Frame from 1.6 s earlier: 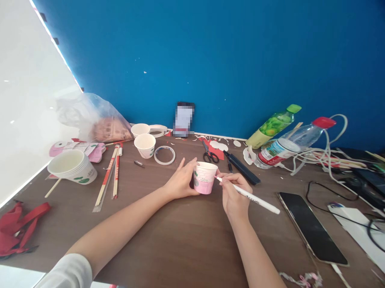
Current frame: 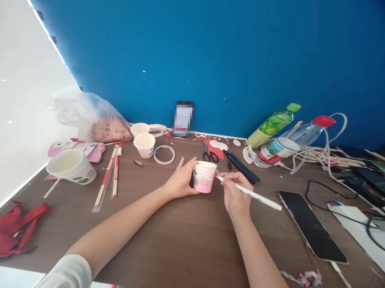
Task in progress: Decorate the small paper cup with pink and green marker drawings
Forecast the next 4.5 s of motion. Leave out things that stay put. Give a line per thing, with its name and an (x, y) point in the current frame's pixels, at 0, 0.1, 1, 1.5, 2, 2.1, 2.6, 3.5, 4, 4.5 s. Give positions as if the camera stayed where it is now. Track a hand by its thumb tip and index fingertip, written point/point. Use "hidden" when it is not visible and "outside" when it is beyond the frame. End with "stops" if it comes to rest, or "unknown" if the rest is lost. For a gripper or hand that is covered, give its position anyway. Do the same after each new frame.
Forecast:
right hand: (222, 177)/(226, 181) (220, 178)/(222, 182) (217, 179)/(220, 183) (220, 178)/(223, 183) (223, 172)/(225, 170) (226, 172)/(225, 172) (218, 176)/(219, 174) (217, 175)/(219, 174) (218, 177)/(219, 178) (217, 177)/(217, 178)

